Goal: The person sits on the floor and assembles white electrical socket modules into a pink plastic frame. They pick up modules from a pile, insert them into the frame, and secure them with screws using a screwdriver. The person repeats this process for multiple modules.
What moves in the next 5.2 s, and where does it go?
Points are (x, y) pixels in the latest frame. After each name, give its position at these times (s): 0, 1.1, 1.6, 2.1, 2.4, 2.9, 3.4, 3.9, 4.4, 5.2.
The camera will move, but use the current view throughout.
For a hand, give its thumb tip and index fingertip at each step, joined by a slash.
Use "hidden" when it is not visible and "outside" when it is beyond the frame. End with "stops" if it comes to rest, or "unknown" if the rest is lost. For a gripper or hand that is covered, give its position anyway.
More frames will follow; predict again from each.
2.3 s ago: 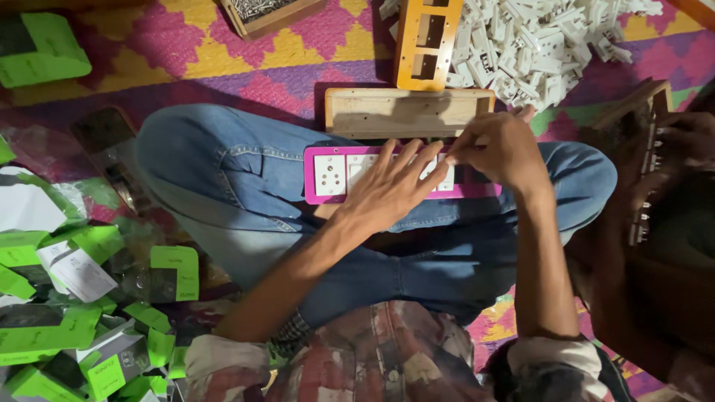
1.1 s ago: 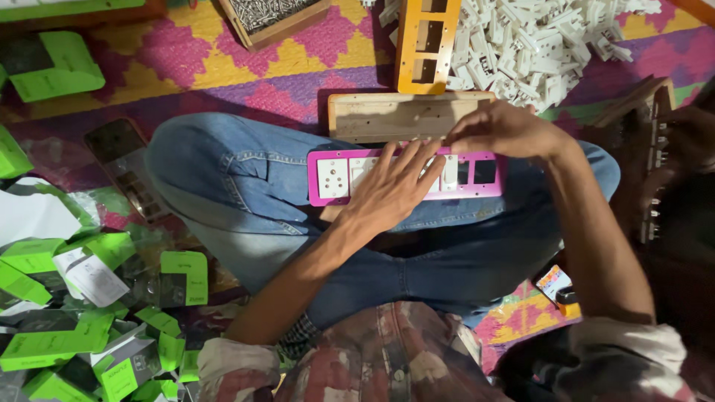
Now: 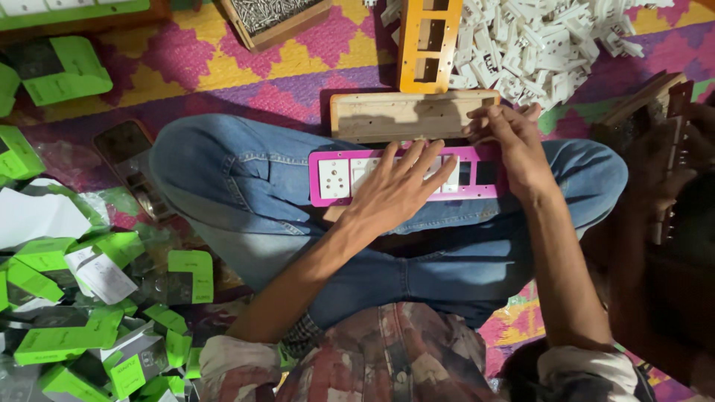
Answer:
pink plastic frame with white socket modules: (407, 175) (162, 79) (168, 69) (175, 76) (232, 86) (405, 148) (410, 160) stops
left hand: (429, 184)/(451, 152) (121, 104)/(186, 43) (135, 102)/(201, 56) (131, 101)/(202, 47) (187, 99)/(257, 61) (376, 126)/(420, 127) (383, 134)/(423, 142) (386, 133)/(422, 139) (387, 136)/(420, 139) (387, 137)/(421, 145)
right hand: (497, 106)/(476, 115) outside unknown

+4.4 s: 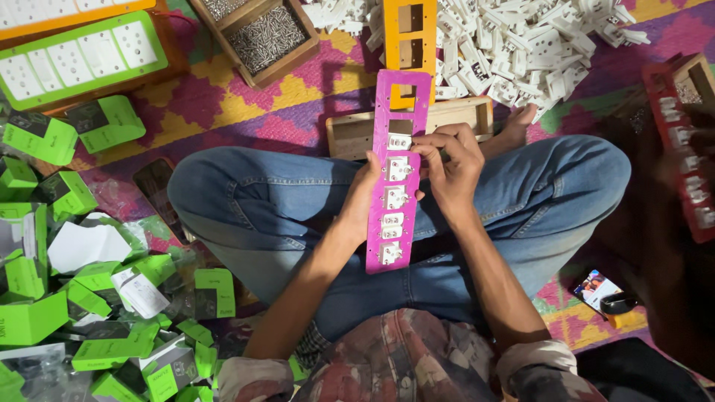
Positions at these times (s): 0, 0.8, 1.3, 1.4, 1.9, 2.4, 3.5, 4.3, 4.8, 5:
left hand: (367, 153)/(408, 152) (368, 154)/(410, 158) (365, 155)/(410, 159) (363, 154)/(408, 158) (357, 153)/(406, 155) (359, 153)/(406, 156) (350, 152)/(402, 153) stops
right hand: (420, 143)/(420, 138) (418, 145)/(422, 140) (411, 146)/(426, 136) (407, 151)/(423, 134) (410, 147)/(415, 136) (411, 144)/(418, 137) (409, 149)/(412, 134) (404, 153)/(415, 143) (401, 159)/(417, 136) (401, 160)/(419, 144)

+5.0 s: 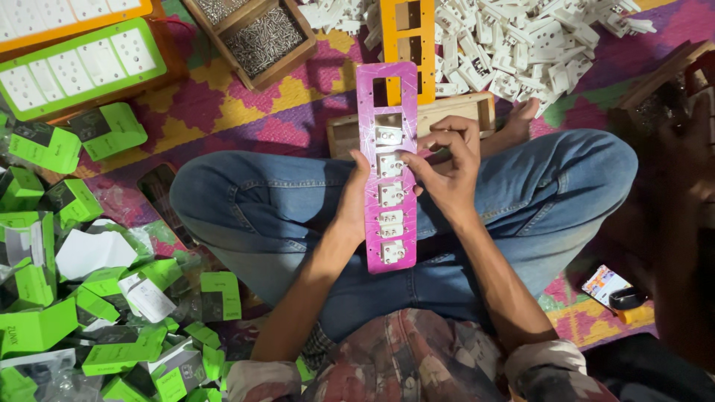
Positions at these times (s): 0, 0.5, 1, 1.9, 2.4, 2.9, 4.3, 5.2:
pink plastic frame with white socket modules: (390, 168) (390, 168) (391, 168) (392, 168) (392, 167) (400, 169) (343, 201) (344, 201)
left hand: (350, 152)/(405, 155) (351, 154)/(406, 154) (352, 154)/(406, 155) (352, 153)/(407, 154) (352, 153)/(408, 153) (368, 157)/(410, 159) (373, 202)/(375, 179) (371, 198)/(374, 176)
right hand: (402, 158)/(420, 142) (404, 159)/(425, 142) (404, 159)/(422, 141) (405, 158)/(418, 141) (405, 159)/(421, 147) (404, 163)/(409, 136) (260, 67)/(253, 56) (275, 45)/(274, 35)

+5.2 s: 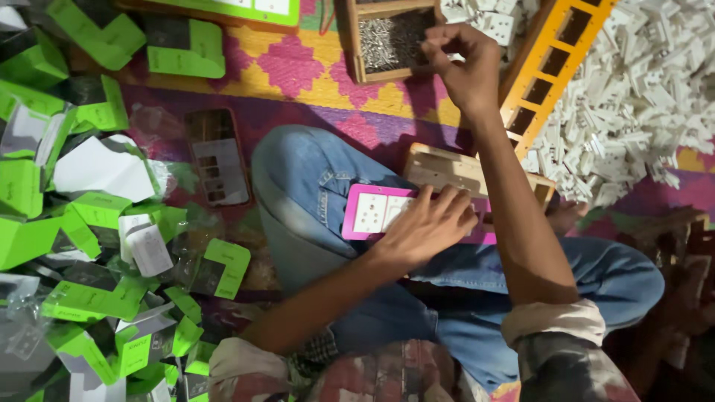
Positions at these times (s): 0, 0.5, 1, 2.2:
pink plastic frame with white socket modules: (422, 218) (437, 220) stops
small metal screw: (423, 44) (493, 236) (483, 241) hidden
left hand: (452, 225)/(466, 206) (459, 228)/(492, 206) (461, 234)/(489, 215) (461, 230)/(488, 214)
right hand: (427, 45)/(431, 35) (500, 238)/(508, 232) (488, 245)/(496, 243) (475, 227)/(489, 227)

